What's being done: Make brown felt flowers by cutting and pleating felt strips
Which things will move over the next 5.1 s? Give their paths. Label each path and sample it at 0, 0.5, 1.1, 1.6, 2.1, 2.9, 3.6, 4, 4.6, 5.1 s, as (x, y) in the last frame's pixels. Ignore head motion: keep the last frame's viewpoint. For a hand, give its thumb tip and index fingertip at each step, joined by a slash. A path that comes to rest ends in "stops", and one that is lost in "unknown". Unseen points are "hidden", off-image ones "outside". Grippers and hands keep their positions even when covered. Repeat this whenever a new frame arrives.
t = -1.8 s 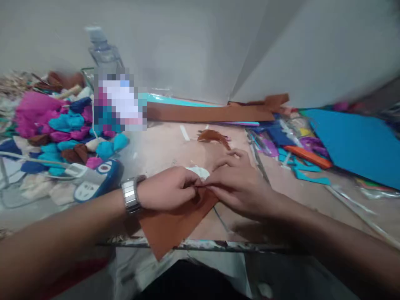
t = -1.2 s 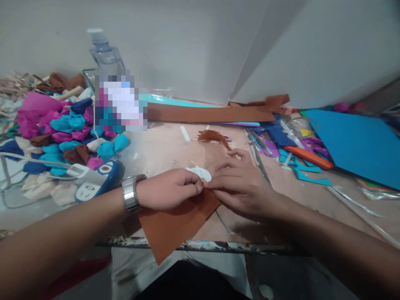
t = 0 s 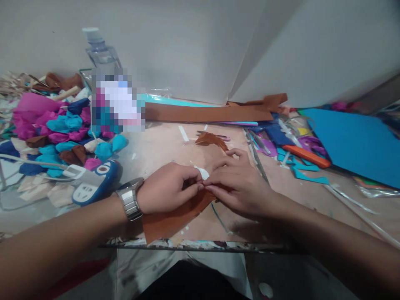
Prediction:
partly pleated brown felt strip: (200, 202) (205, 195) (206, 197) (206, 195) (205, 197) (203, 199) (198, 193) (203, 185) (206, 179) (208, 178)
left hand: (203, 186)/(199, 191) (204, 187)/(198, 190) (203, 185)/(195, 190) (201, 185)/(195, 188) (202, 186)/(196, 191) (204, 188)/(199, 197) (205, 180)/(197, 192) (207, 176)/(195, 188) (199, 171)/(200, 177) (200, 170)/(195, 176)
right hand: (208, 183)/(206, 187) (213, 182)/(209, 188) (210, 183)/(208, 187) (209, 180)/(206, 184) (211, 181)/(207, 186) (210, 183)/(206, 185) (206, 194)/(207, 193) (212, 195)/(211, 199) (229, 172)/(225, 178) (234, 169)/(230, 178)

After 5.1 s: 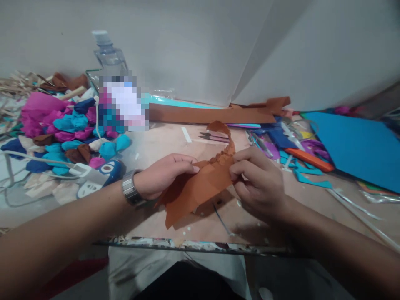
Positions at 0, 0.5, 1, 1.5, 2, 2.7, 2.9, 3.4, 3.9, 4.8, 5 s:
partly pleated brown felt strip: (211, 179) (209, 198) (207, 206) (206, 204) (206, 203) (203, 203) (203, 202) (210, 197) (212, 198) (209, 200) (209, 201)
left hand: (204, 171)/(199, 177) (204, 189)/(191, 195) (208, 196)/(194, 206) (210, 191)/(193, 203) (209, 193)/(194, 203) (214, 187)/(195, 200) (213, 187)/(194, 198) (208, 187)/(199, 195) (207, 187)/(200, 191) (210, 187)/(198, 199) (211, 188)/(200, 199)
right hand: (237, 171)/(233, 179) (220, 189)/(211, 177) (213, 193)/(212, 195) (212, 189)/(210, 190) (211, 189)/(209, 190) (213, 189)/(206, 189) (213, 188)/(208, 189) (213, 183)/(211, 185) (216, 186)/(215, 190) (214, 183)/(216, 186) (213, 186)/(212, 188)

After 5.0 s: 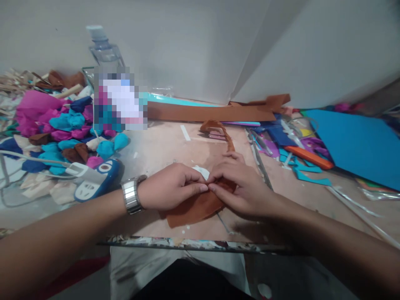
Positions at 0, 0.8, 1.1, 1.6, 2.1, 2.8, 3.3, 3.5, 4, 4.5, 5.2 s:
left hand: (210, 187)/(199, 198) (210, 189)/(201, 199) (210, 187)/(202, 196) (211, 190)/(203, 196) (201, 192)/(200, 201) (210, 191)/(197, 204) (204, 189)/(205, 201) (211, 186)/(198, 200) (213, 183)/(202, 196) (208, 177)/(201, 192) (208, 182)/(199, 194)

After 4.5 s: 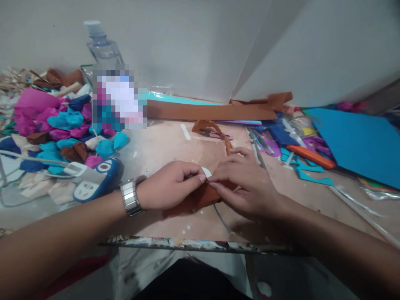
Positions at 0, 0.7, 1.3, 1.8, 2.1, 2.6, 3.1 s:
left hand: (209, 177)/(202, 191) (209, 182)/(199, 193) (207, 182)/(203, 192) (207, 182)/(201, 186) (209, 183)/(204, 185) (208, 185)/(205, 192) (202, 183)/(207, 188)

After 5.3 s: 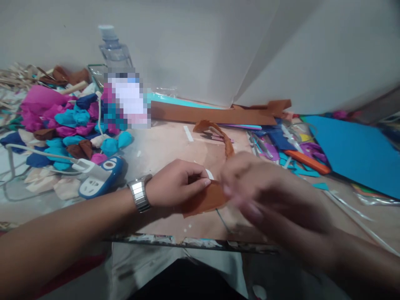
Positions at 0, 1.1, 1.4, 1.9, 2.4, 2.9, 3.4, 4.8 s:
left hand: (211, 183)/(205, 191) (209, 180)/(206, 187) (211, 177)/(204, 185) (211, 178)/(206, 186) (204, 179)/(198, 185) (209, 181)/(202, 184) (208, 183)/(204, 188) (214, 181)/(202, 191)

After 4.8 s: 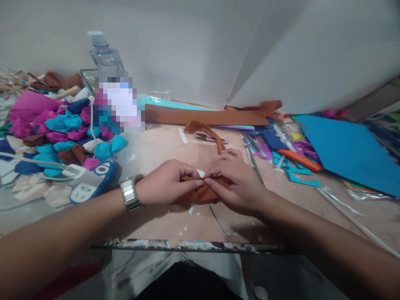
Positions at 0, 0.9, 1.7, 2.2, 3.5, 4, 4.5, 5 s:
left hand: (207, 182)/(196, 193) (207, 181)/(198, 190) (202, 181)/(198, 186) (204, 181)/(201, 184) (205, 181)/(195, 190) (206, 180)/(196, 193) (201, 170)/(191, 186) (209, 184)/(200, 195)

